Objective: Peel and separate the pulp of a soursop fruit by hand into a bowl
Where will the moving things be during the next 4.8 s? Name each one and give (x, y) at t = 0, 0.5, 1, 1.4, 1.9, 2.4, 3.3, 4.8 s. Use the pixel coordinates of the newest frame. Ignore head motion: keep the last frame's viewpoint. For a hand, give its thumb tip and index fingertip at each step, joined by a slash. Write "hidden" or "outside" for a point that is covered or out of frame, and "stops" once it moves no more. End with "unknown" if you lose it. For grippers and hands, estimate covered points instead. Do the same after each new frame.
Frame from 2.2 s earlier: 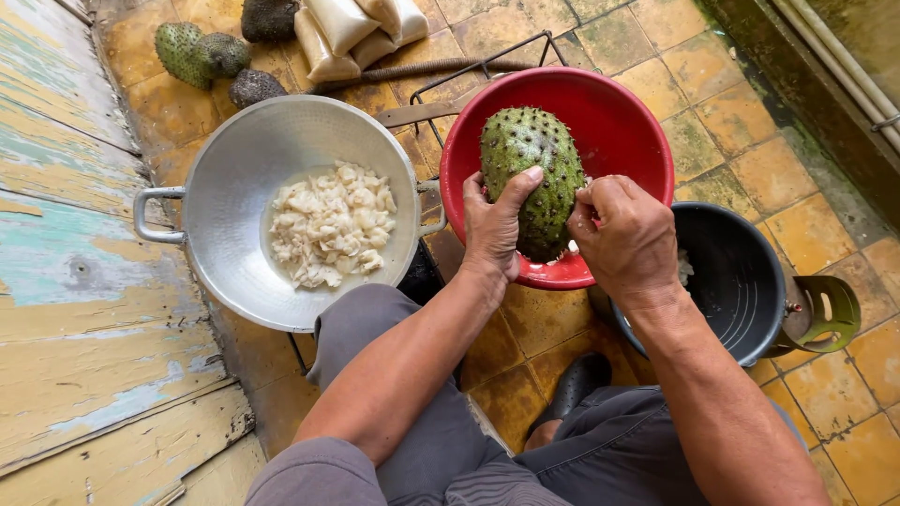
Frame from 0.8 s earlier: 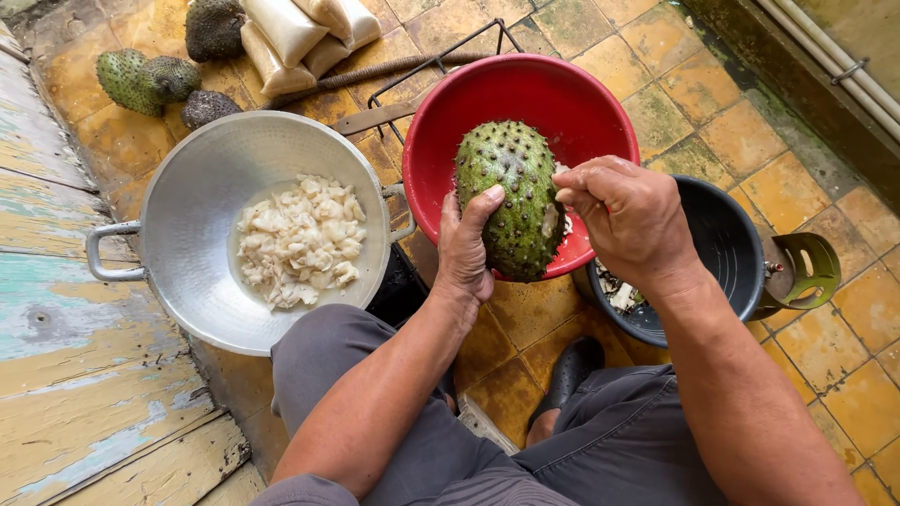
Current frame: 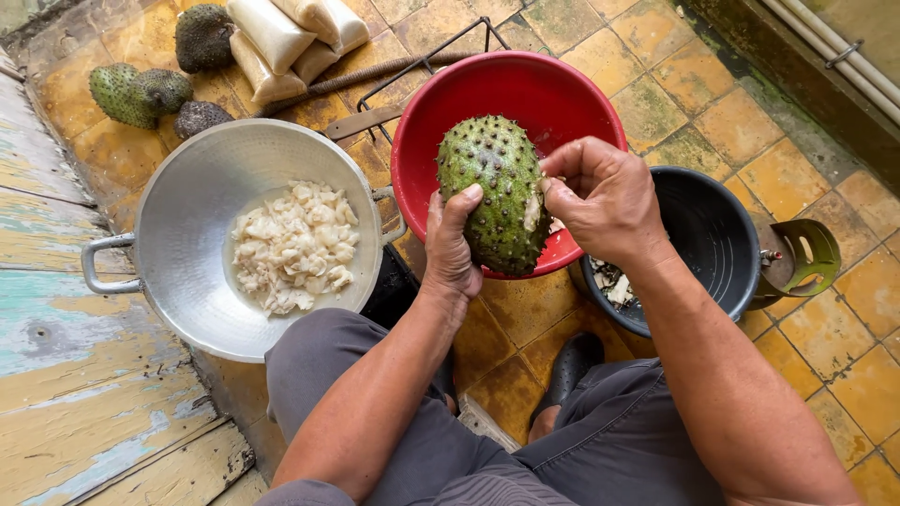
large spiky green soursop: (494, 191) (491, 182) (473, 174) (475, 175) (477, 178) (482, 182) (492, 183) (473, 175)
left hand: (480, 182)/(453, 171) (461, 187)/(474, 165) (440, 176)/(459, 155) (450, 181)/(457, 157) (468, 179)/(441, 164) (458, 171)/(464, 159) (479, 183)/(458, 160) (436, 177)/(456, 156)
right hand: (556, 191)/(546, 174) (676, 162)/(672, 159) (723, 209)/(706, 201) (567, 200)/(565, 186) (534, 200)/(536, 194) (595, 168)/(588, 163) (552, 183)/(552, 177) (713, 181)/(699, 174)

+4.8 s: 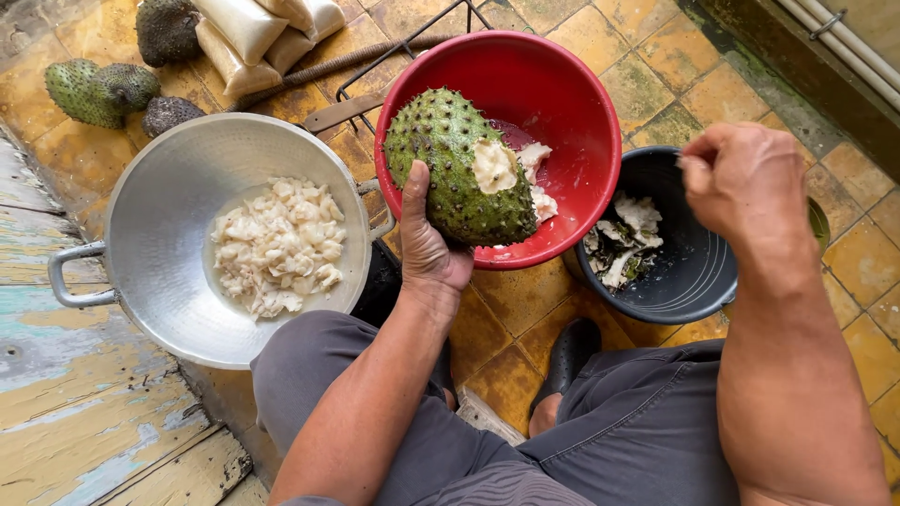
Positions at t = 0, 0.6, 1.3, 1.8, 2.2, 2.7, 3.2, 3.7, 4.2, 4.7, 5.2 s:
large spiky green soursop: (458, 167) (477, 172) (466, 167) (473, 176) (473, 174) (480, 175) (471, 172) (463, 172) (473, 184) (478, 183) (483, 187)
left hand: (420, 172)/(440, 148) (459, 173)/(443, 159) (448, 176)/(445, 156) (421, 170)/(449, 154) (438, 175)/(457, 160) (453, 180)/(465, 162) (420, 170)/(446, 152) (421, 172)/(438, 156) (413, 176)/(440, 157) (426, 177)/(456, 159) (421, 174)/(455, 156)
right hand: (705, 162)/(691, 156) (530, 190)/(528, 189) (540, 194)/(542, 195) (574, 167)/(569, 164) (535, 190)/(540, 169) (552, 183)/(552, 178) (557, 185)/(547, 180) (540, 204)/(534, 188) (579, 168)/(567, 158) (540, 196)/(539, 178) (543, 183)/(553, 178)

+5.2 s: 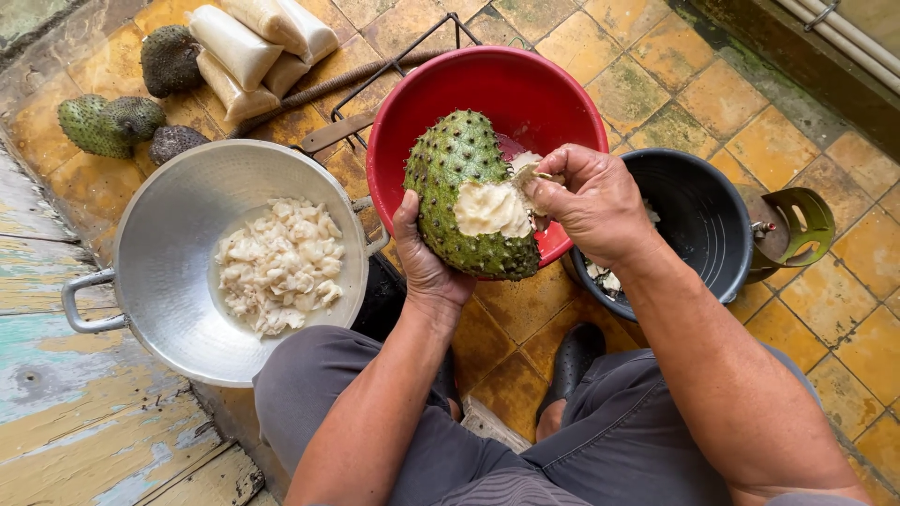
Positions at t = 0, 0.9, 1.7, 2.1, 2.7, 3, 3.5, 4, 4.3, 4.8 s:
large spiky green soursop: (470, 194) (451, 183) (459, 186) (478, 195) (500, 217) (500, 218) (498, 218) (505, 216) (502, 216) (489, 205)
left hand: (407, 186)/(442, 166) (391, 187)/(424, 154) (405, 190)/(434, 161) (433, 192)/(465, 167) (476, 205)/(495, 187) (477, 208)/(493, 188) (482, 215)/(484, 189) (495, 215)/(489, 190) (481, 215)/(486, 190) (485, 204)/(459, 181)
right hand: (528, 187)/(537, 181) (705, 215)/(669, 200) (710, 207)/(688, 188) (615, 151)/(617, 156) (531, 215)/(515, 199) (527, 191)/(528, 196) (538, 207)/(525, 188) (539, 191)/(542, 189) (559, 175)/(548, 169) (536, 189)/(544, 192)

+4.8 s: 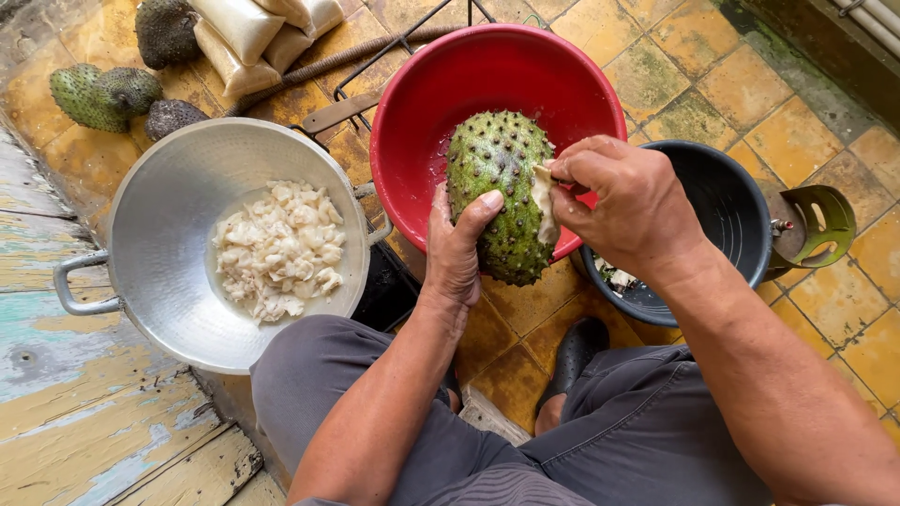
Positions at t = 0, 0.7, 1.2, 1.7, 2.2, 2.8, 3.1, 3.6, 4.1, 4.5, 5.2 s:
left hand: (499, 194)/(471, 167) (488, 192)/(483, 162) (517, 203)/(488, 172) (507, 205)/(479, 168) (497, 195)/(447, 159) (526, 209)/(463, 157) (525, 209)/(462, 159) (493, 199)/(460, 162) (497, 197)/(463, 158) (467, 197)/(464, 156) (444, 181)/(481, 154)
right hand: (553, 180)/(562, 183) (578, 151)/(560, 137) (563, 166)/(555, 155) (585, 146)/(578, 143) (567, 175)/(566, 156) (559, 174)/(558, 158) (559, 173)/(553, 157) (563, 172)/(549, 167) (562, 172)/(556, 159) (557, 167)/(554, 159) (562, 181)/(557, 163)

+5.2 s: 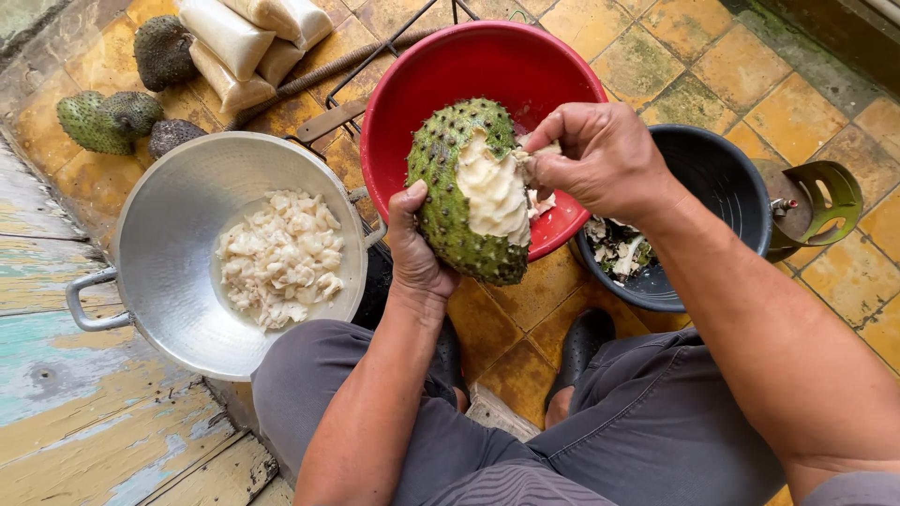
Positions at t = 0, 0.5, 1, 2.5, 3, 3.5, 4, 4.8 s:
large spiky green soursop: (470, 188) (465, 190) (472, 185) (447, 158) (449, 157) (446, 158) (439, 157) (418, 154)
left hand: (419, 181)/(457, 152) (402, 189)/(446, 153) (408, 186)/(441, 154) (423, 193)/(431, 159) (451, 197)/(438, 161) (460, 195)/(442, 163) (465, 177)/(433, 172) (444, 165)/(417, 161)
right hand: (537, 173)/(530, 155) (579, 148)/(579, 136) (522, 166)/(530, 158) (681, 226)/(668, 214) (641, 165)/(643, 162) (493, 208)/(492, 160) (481, 204)/(491, 175) (456, 208)/(466, 172)

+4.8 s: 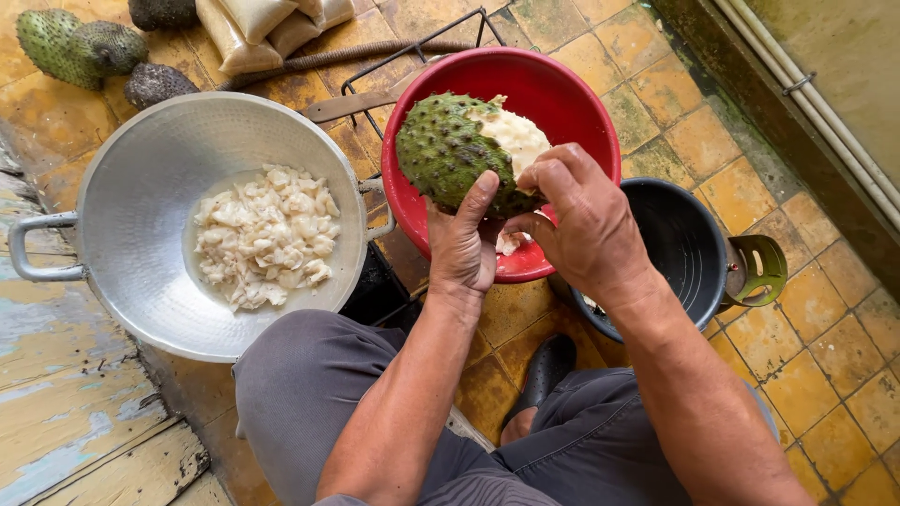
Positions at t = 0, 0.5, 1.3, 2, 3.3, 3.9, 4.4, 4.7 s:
left hand: (499, 172)/(464, 161) (511, 178)/(470, 161) (508, 172)/(461, 168) (469, 159)/(468, 159) (470, 152)/(471, 162) (463, 158)/(465, 164) (440, 163)/(461, 144) (438, 162)/(464, 140)
right hand: (501, 217)/(525, 185) (516, 217)/(541, 200) (513, 209)/(539, 211) (544, 197)/(554, 171) (525, 204)/(538, 195) (529, 190)/(529, 204) (636, 251)/(640, 246) (672, 271)/(670, 267)

